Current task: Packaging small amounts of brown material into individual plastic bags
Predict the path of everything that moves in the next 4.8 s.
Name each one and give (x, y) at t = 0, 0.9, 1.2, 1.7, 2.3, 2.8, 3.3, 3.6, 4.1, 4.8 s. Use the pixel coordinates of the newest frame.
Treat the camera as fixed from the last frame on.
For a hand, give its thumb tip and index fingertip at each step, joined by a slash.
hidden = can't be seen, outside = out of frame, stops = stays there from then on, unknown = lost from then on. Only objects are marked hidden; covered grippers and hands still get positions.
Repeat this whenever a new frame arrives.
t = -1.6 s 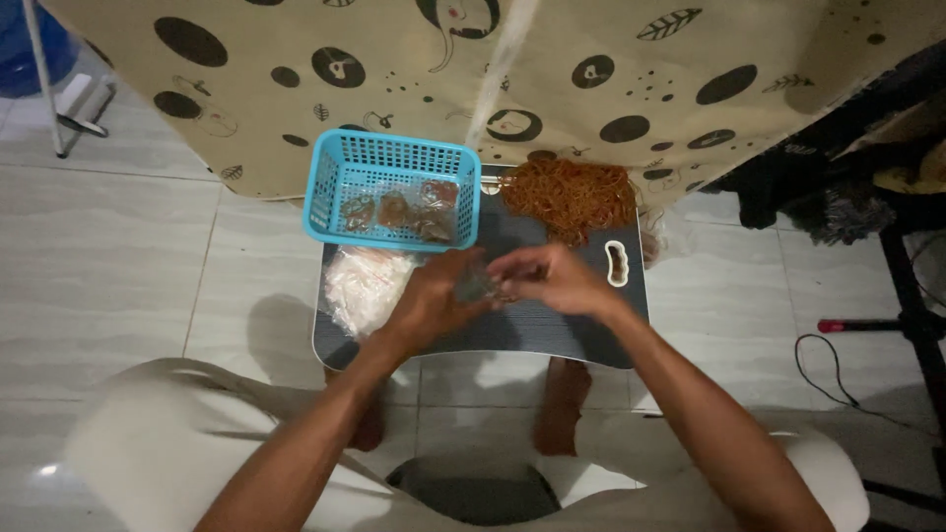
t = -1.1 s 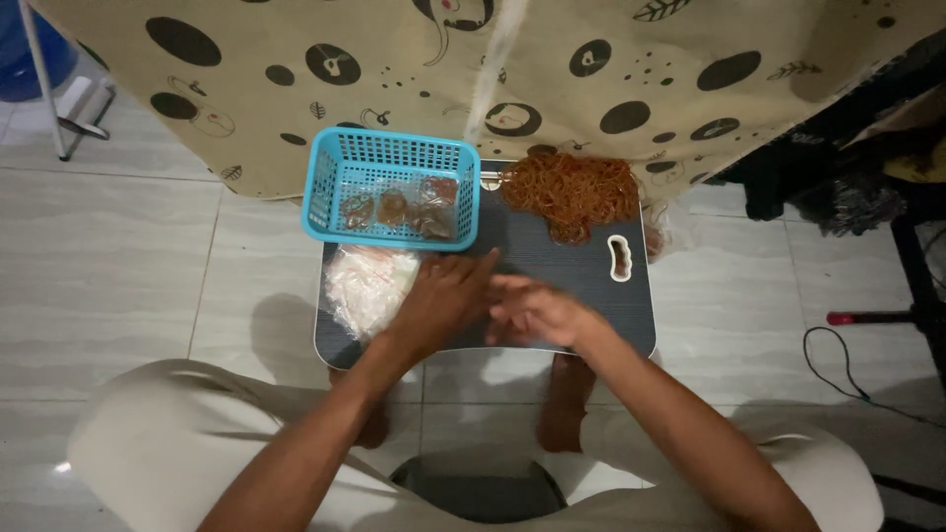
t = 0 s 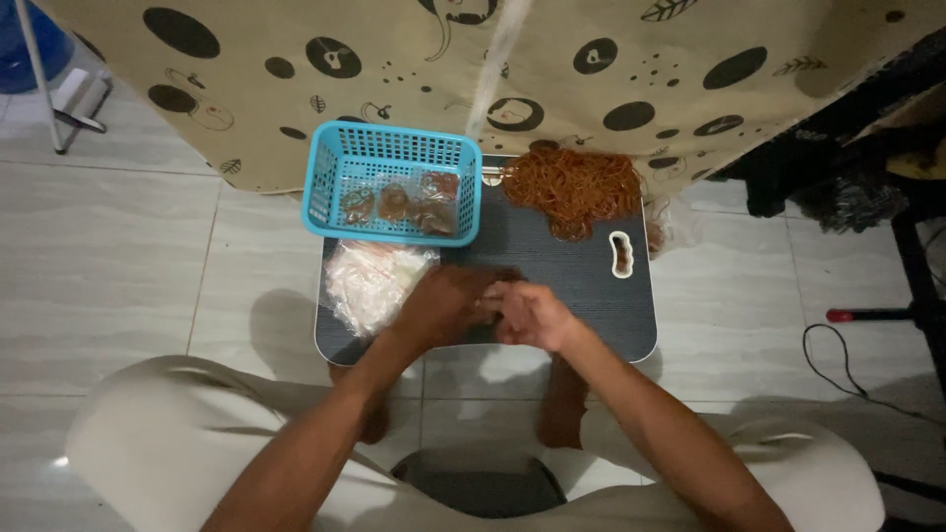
small clear plastic bag: (485, 301) (469, 287) (468, 278) (474, 277) (486, 271) (488, 273) (483, 273) (486, 277) (484, 287) (477, 269)
pinch of brown rubber bands: hidden (505, 280) (508, 281) (526, 272) (521, 255) (511, 255) (502, 261) (497, 270) hidden hidden
left hand: (501, 313)/(498, 286) (483, 299)/(472, 282) (483, 285)/(475, 273) (463, 264)/(474, 280) (507, 296)/(498, 247) (497, 291)/(485, 245) (494, 289)/(483, 244) (497, 296)/(489, 248) (500, 304)/(499, 255) (486, 276)/(479, 248)
right hand: (502, 292)/(482, 294) (514, 287)/(517, 277) (519, 280)/(514, 279) (533, 267)/(530, 262) (534, 256)/(530, 248) (526, 255)/(521, 256) (519, 258)/(513, 259) (514, 268)/(506, 266) (493, 302)/(481, 291) (500, 253)/(495, 247)

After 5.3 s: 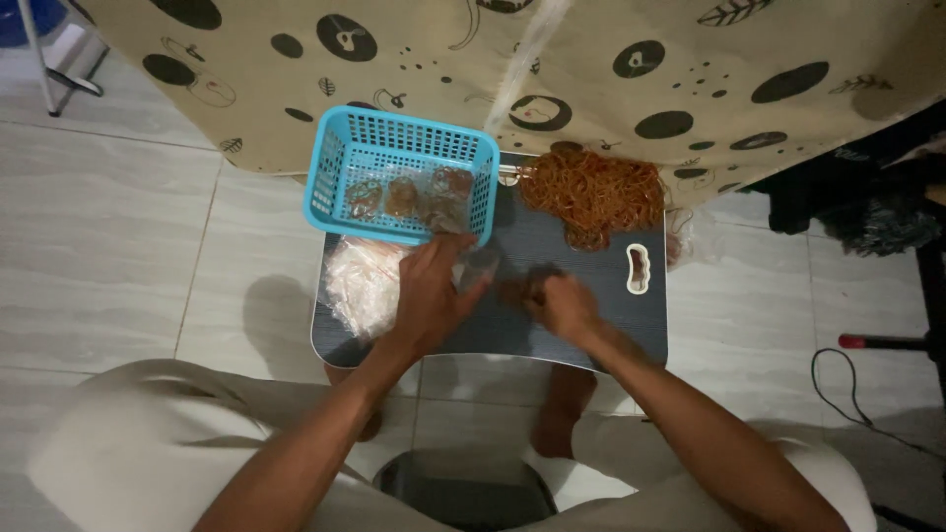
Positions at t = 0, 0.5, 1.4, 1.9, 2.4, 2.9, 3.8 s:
small clear plastic bag: (476, 267) (479, 275) (498, 288) (498, 293) (498, 295) (495, 297) (484, 274)
left hand: (480, 279)/(474, 243) (485, 288)/(477, 251) (500, 302)/(493, 276) (502, 308)/(502, 273) (506, 304)/(501, 276) (502, 302)/(504, 273) (487, 281)/(480, 255)
right hand: (527, 310)/(532, 307) (543, 288)/(541, 280) (538, 288)/(534, 284) (525, 288)/(520, 287) (519, 281)/(508, 284) (511, 317)/(508, 302) (536, 278)/(521, 260)

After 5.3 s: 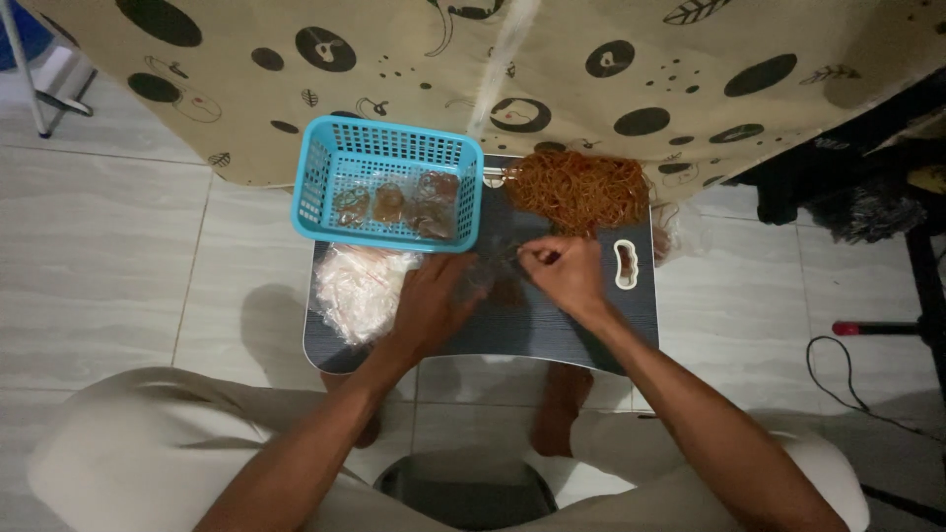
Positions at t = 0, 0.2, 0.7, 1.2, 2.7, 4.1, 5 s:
small clear plastic bag: (476, 281) (477, 282) (477, 286) (486, 294) hidden (474, 275) (498, 286)
left hand: (479, 292)/(475, 260) (480, 296)/(475, 260) (483, 293)/(477, 265) (489, 298)/(489, 280) (488, 297)/(492, 269) (480, 283)/(474, 258) (495, 300)/(492, 278)
right hand: (522, 258)/(518, 250) (514, 263)/(512, 258) (499, 287)/(493, 279) (494, 294)/(491, 292) (479, 295)/(477, 302) (531, 283)/(531, 279) (534, 290)/(526, 284)

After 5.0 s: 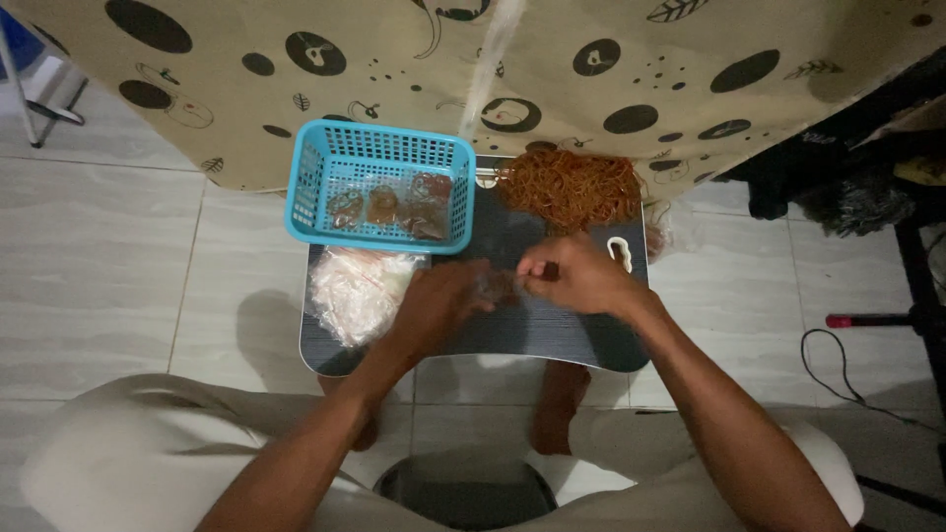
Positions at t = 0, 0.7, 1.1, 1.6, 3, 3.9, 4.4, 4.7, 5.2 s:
small clear plastic bag: (492, 285) (482, 291) (481, 293) (481, 295) (471, 274) (476, 275) (476, 277) (475, 279) (476, 289)
left hand: (490, 300)/(486, 277) (491, 303)/(487, 268) (492, 313)/(496, 279) (493, 305)/(490, 262) (474, 286)/(472, 258) (481, 288)/(476, 260) (479, 292)/(472, 257) (483, 291)/(475, 259) (485, 299)/(481, 266)
right hand: (528, 288)/(520, 282) (491, 296)/(479, 292) (497, 346)/(483, 308) (500, 315)/(480, 283) (513, 294)/(509, 292) (513, 273)/(517, 272) (501, 277)/(500, 268) (495, 295)/(497, 288) (489, 318)/(467, 291)

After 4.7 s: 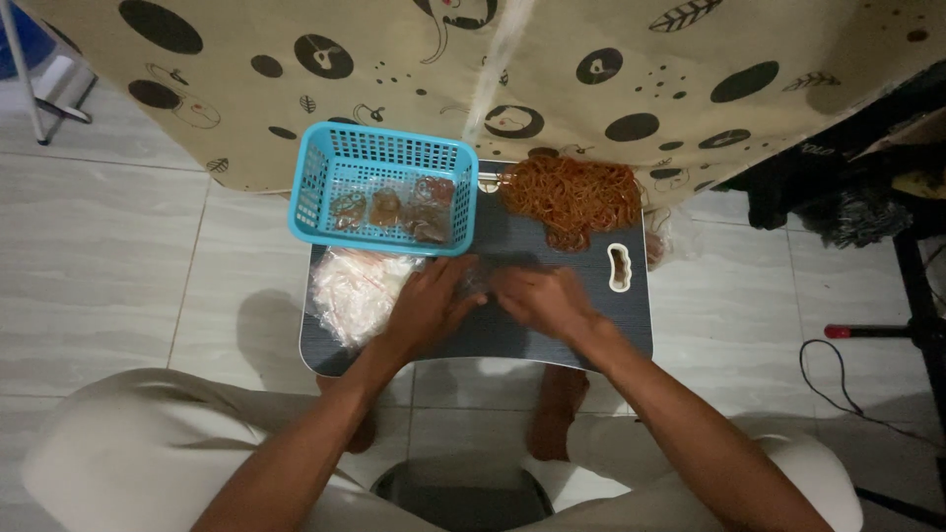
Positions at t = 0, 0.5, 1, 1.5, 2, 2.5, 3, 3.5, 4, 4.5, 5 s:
left hand: (483, 292)/(476, 260) (485, 300)/(482, 268) (489, 318)/(494, 280) (489, 307)/(497, 273) (482, 295)/(485, 266) (477, 284)/(473, 253) (479, 290)/(475, 262) (478, 289)/(476, 261) (476, 287)/(471, 267) (476, 293)/(477, 275) (481, 301)/(487, 276)
right hand: (496, 297)/(498, 290) (489, 319)/(468, 292) (468, 350)/(481, 334) (479, 341)/(477, 322) (492, 292)/(482, 275) (524, 296)/(514, 278) (530, 291)/(521, 281) (520, 266)/(521, 267) (512, 282)/(501, 278) (498, 289)/(491, 284) (499, 324)/(471, 295)

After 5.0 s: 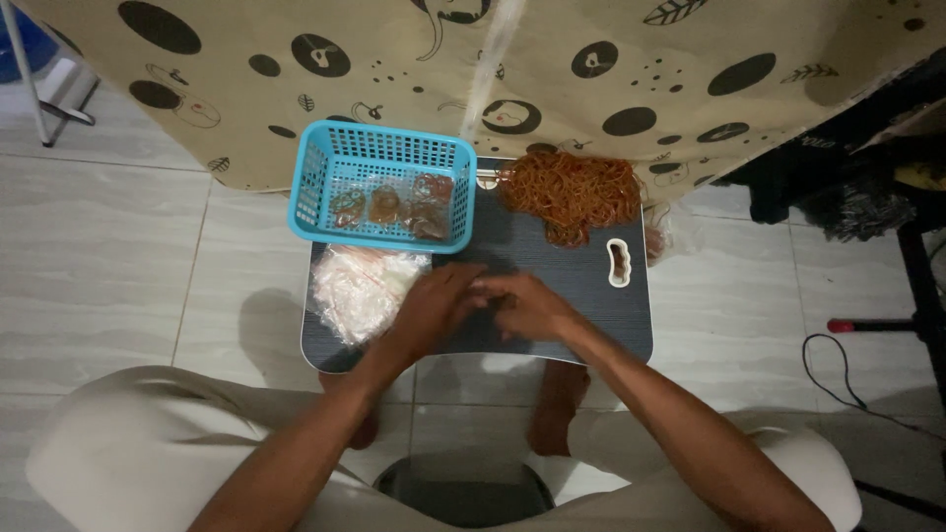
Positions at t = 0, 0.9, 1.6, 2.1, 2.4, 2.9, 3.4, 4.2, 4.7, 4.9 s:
small clear plastic bag: (477, 290) hidden (470, 272) (467, 276) (464, 277) (465, 275) (464, 278) (472, 280) (478, 292) (477, 293)
left hand: (479, 297)/(485, 272) (487, 310)/(495, 282) (473, 288)/(466, 252) (472, 290)/(466, 263) (469, 288)/(466, 260) (467, 284)/(465, 259) (469, 287)/(463, 263) (471, 288)/(469, 265) (484, 303)/(484, 275) (482, 304)/(489, 270)
right hand: (498, 320)/(469, 291) (478, 347)/(475, 324) (517, 295)/(503, 279) (505, 299)/(500, 296) (512, 283)/(504, 277) (514, 271)/(507, 264) (512, 275)/(502, 265) (504, 288)/(495, 282) (492, 305)/(476, 294) (494, 325)/(474, 304)

